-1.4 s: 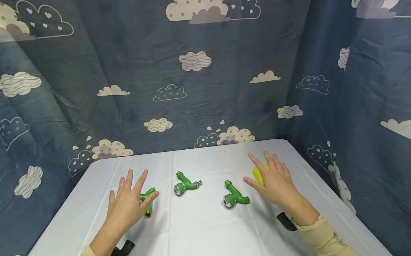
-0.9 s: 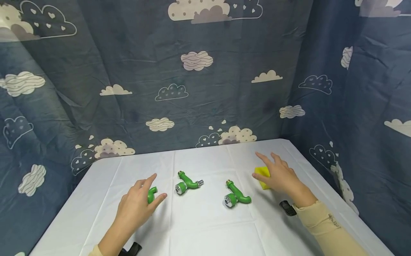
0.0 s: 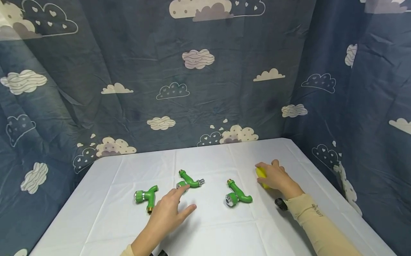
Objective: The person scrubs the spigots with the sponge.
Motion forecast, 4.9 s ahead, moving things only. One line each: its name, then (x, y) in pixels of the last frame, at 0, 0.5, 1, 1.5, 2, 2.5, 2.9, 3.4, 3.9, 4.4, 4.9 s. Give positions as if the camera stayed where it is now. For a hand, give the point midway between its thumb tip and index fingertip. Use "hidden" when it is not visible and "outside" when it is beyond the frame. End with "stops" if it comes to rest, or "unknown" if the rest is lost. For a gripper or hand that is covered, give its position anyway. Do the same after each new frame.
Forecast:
yellow sponge: (263, 176) (263, 176) (266, 173) (265, 174) (260, 176) (261, 177) (260, 177) (255, 174) (224, 173) (218, 164) (207, 173)
green spigot with chrome-capped knob: (238, 194) (238, 194) (238, 194) (238, 194) (238, 194) (238, 194) (238, 194) (230, 192) (212, 180) (204, 179) (192, 173)
left hand: (199, 195) (207, 197) (222, 195) (231, 195) (236, 195) (239, 197) (240, 197) (231, 191) (211, 176) (202, 170) (197, 165)
right hand: (263, 172) (263, 169) (265, 166) (261, 167) (257, 169) (257, 169) (257, 169) (251, 166) (224, 174) (217, 171) (209, 180)

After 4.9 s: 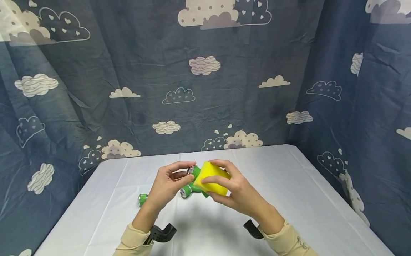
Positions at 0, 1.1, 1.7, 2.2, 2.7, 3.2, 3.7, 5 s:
yellow sponge: (213, 178) (226, 166) (226, 166) (214, 178) (229, 164) (210, 183) (222, 169) (224, 173)
green spigot with chrome-capped knob: (196, 178) (204, 189) (203, 190) (198, 185) (202, 188) (195, 181) (203, 191) (197, 163)
left hand: (201, 170) (205, 178) (203, 178) (200, 173) (201, 175) (201, 174) (203, 180) (193, 165)
right hand: (214, 185) (223, 172) (226, 171) (215, 185) (228, 169) (212, 192) (224, 172) (228, 169)

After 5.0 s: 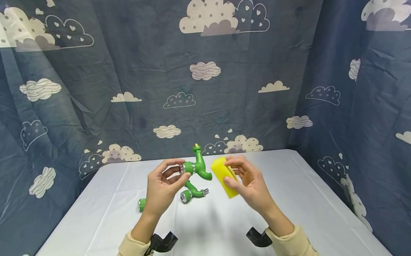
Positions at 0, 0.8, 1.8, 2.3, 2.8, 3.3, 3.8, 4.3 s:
yellow sponge: (225, 177) (226, 169) (222, 191) (224, 184) (226, 180) (217, 179) (234, 167) (216, 181)
green spigot with chrome-capped knob: (198, 166) (204, 191) (209, 175) (199, 164) (199, 169) (202, 185) (205, 187) (200, 188)
left hand: (194, 169) (201, 180) (199, 176) (191, 166) (194, 167) (204, 178) stops
right hand: (229, 173) (229, 173) (225, 171) (231, 172) (230, 175) (221, 184) (234, 169) (219, 187)

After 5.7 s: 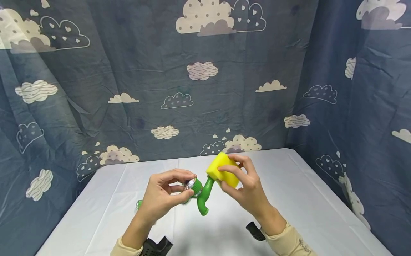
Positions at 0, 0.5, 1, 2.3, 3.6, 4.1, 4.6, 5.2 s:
yellow sponge: (223, 170) (230, 168) (210, 186) (230, 168) (227, 168) (216, 180) (215, 179) (226, 170)
green spigot with chrome-capped knob: (202, 196) (199, 190) (193, 182) (199, 191) (200, 196) (199, 188) (199, 192) (200, 193)
left hand: (199, 185) (196, 179) (196, 176) (196, 180) (197, 183) (198, 177) (197, 180) (196, 182)
right hand: (227, 175) (231, 170) (213, 192) (231, 170) (229, 172) (219, 182) (218, 185) (228, 172)

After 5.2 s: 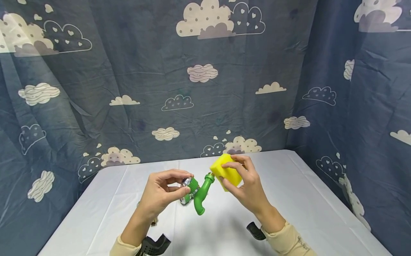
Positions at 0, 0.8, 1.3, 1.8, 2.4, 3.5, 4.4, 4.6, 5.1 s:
yellow sponge: (226, 171) (211, 186) (223, 170) (228, 180) (223, 191) (218, 183) (218, 190) (215, 185) (210, 187)
green spigot with chrome-capped knob: (200, 194) (195, 186) (200, 196) (209, 196) (209, 176) (201, 180) (189, 171) (195, 174) (195, 173)
left hand: (196, 183) (199, 180) (196, 185) (202, 186) (202, 180) (202, 185) (184, 176) (192, 179) (201, 176)
right hand: (228, 173) (214, 193) (226, 175) (235, 169) (227, 176) (222, 186) (222, 183) (219, 179) (213, 183)

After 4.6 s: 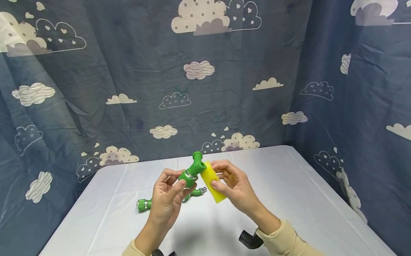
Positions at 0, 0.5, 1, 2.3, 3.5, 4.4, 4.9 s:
green spigot with chrome-capped knob: (193, 171) (193, 171) (194, 174) (182, 177) (187, 177) (195, 189) (195, 198)
left hand: (190, 176) (199, 173) (199, 176) (190, 174) (193, 174) (204, 189) (206, 192)
right hand: (218, 175) (212, 180) (211, 188) (217, 186) (225, 175) (216, 186) (213, 190)

